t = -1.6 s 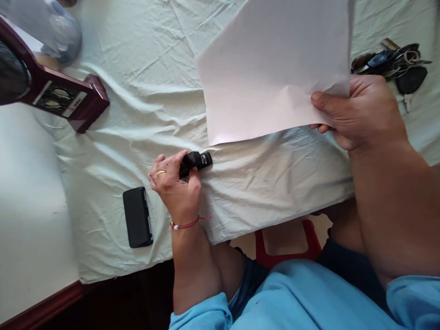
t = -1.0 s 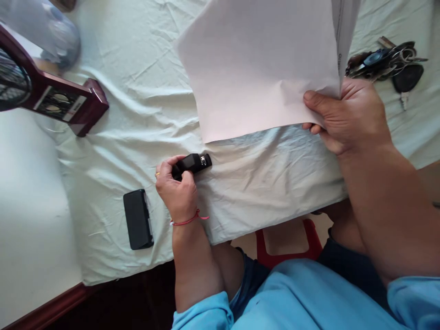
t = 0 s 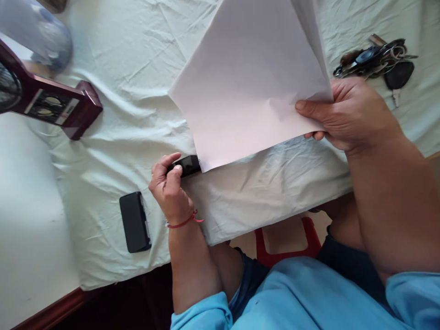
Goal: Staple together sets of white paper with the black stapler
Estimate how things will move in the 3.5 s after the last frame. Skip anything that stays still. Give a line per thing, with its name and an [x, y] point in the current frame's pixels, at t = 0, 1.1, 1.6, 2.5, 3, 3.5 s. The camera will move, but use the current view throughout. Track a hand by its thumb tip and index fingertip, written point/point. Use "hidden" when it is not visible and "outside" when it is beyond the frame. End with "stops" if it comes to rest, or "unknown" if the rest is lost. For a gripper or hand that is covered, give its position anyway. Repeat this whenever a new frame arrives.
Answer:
stack of white paper: [253, 82] [263, 62] [245, 78] [240, 88] [240, 81] [237, 78]
black stapler: [186, 166] [223, 175] [224, 186] stops
left hand: [178, 169]/[180, 155] [199, 169]/[216, 164] [173, 154]/[190, 156] [186, 155]/[184, 167] [180, 155]/[185, 157] [177, 153]/[186, 158]
right hand: [294, 105]/[297, 111] [311, 79]/[312, 67] [294, 95]/[292, 88] [298, 84]/[300, 101] [301, 82]/[295, 89] [298, 82]/[292, 81]

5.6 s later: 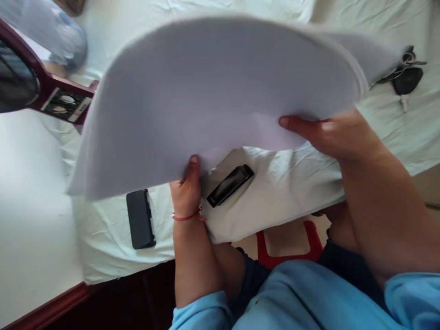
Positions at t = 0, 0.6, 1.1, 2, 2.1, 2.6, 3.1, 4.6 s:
stack of white paper: [223, 92] [226, 81] [241, 93] [271, 98] [273, 97] [277, 76] [278, 82] [279, 73]
black stapler: [230, 185] [230, 185] [230, 185] [230, 185] [235, 185] [208, 166] [203, 164] [234, 175]
left hand: [196, 157]/[190, 155] [204, 152]/[203, 156] [211, 158]/[203, 166] [229, 176]/[221, 163] [238, 189]/[235, 169] [206, 173]/[209, 157] [202, 169]/[201, 154] [207, 163]/[219, 161]

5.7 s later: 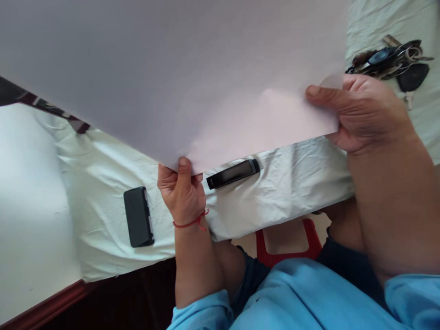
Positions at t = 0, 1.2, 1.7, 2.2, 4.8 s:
stack of white paper: [213, 69] [241, 76] [248, 80] [246, 77] [229, 73]
left hand: [186, 154]/[181, 158] [200, 155]/[189, 165] [187, 152]/[189, 162] [191, 150]/[188, 168] [196, 149]/[192, 150]
right hand: [306, 91]/[300, 85] [307, 88]/[303, 88] [302, 91]/[299, 91] [302, 89]/[299, 86] [290, 114]/[292, 103]

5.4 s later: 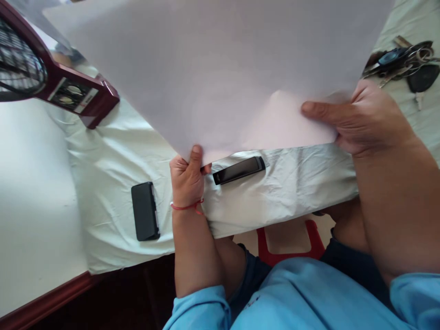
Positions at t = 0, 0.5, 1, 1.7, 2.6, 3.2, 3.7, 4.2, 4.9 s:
stack of white paper: [234, 72] [234, 70] [257, 77] [309, 85] hidden hidden [318, 85] [274, 66] [254, 78]
black stapler: [239, 170] [239, 170] [239, 170] [242, 171] [217, 162] [218, 161] [225, 164] [235, 176] [235, 176]
left hand: [203, 141]/[204, 163] [200, 143]/[200, 151] [213, 149]/[209, 159] [247, 175]/[242, 162] [222, 166]/[220, 153] [223, 162]/[222, 153] [233, 165]/[229, 157] [176, 142]/[195, 145] [193, 147]/[190, 163]
right hand: [305, 106]/[302, 94] [306, 109]/[303, 103] [312, 106]/[312, 109] [337, 108]/[344, 117] unknown

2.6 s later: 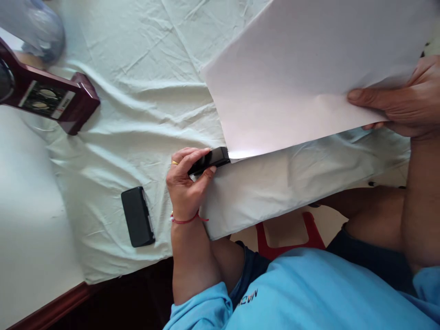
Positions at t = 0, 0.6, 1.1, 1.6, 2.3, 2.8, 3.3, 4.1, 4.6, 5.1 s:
stack of white paper: hidden hidden [305, 75] [257, 57] [237, 71] [237, 73] [238, 82] [190, 62] [216, 75] [223, 79]
black stapler: [208, 161] [209, 160] [215, 163] [226, 175] stops
left hand: [213, 165]/[210, 152] [213, 162]/[211, 152] [224, 164]/[220, 156] [160, 144]/[183, 145] [179, 148]/[179, 164] [165, 148]/[176, 159] [171, 151]/[174, 160] [163, 146]/[145, 153] [174, 152]/[162, 152] [187, 145]/[178, 143]

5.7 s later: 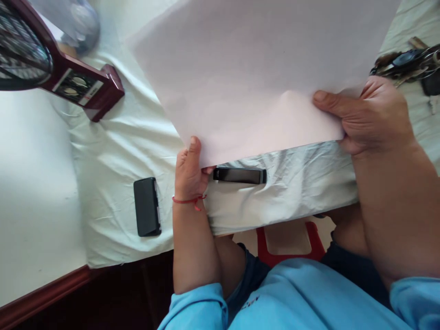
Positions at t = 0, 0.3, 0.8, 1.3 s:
stack of white paper: [261, 73] [259, 77] [257, 98] [281, 88]
left hand: [196, 132]/[203, 138] [211, 139]/[208, 143] [212, 141]/[208, 159] [220, 144]/[212, 160]
right hand: [314, 97]/[317, 89] [314, 99]/[311, 86] [307, 123]/[313, 133] [325, 120]/[319, 116]

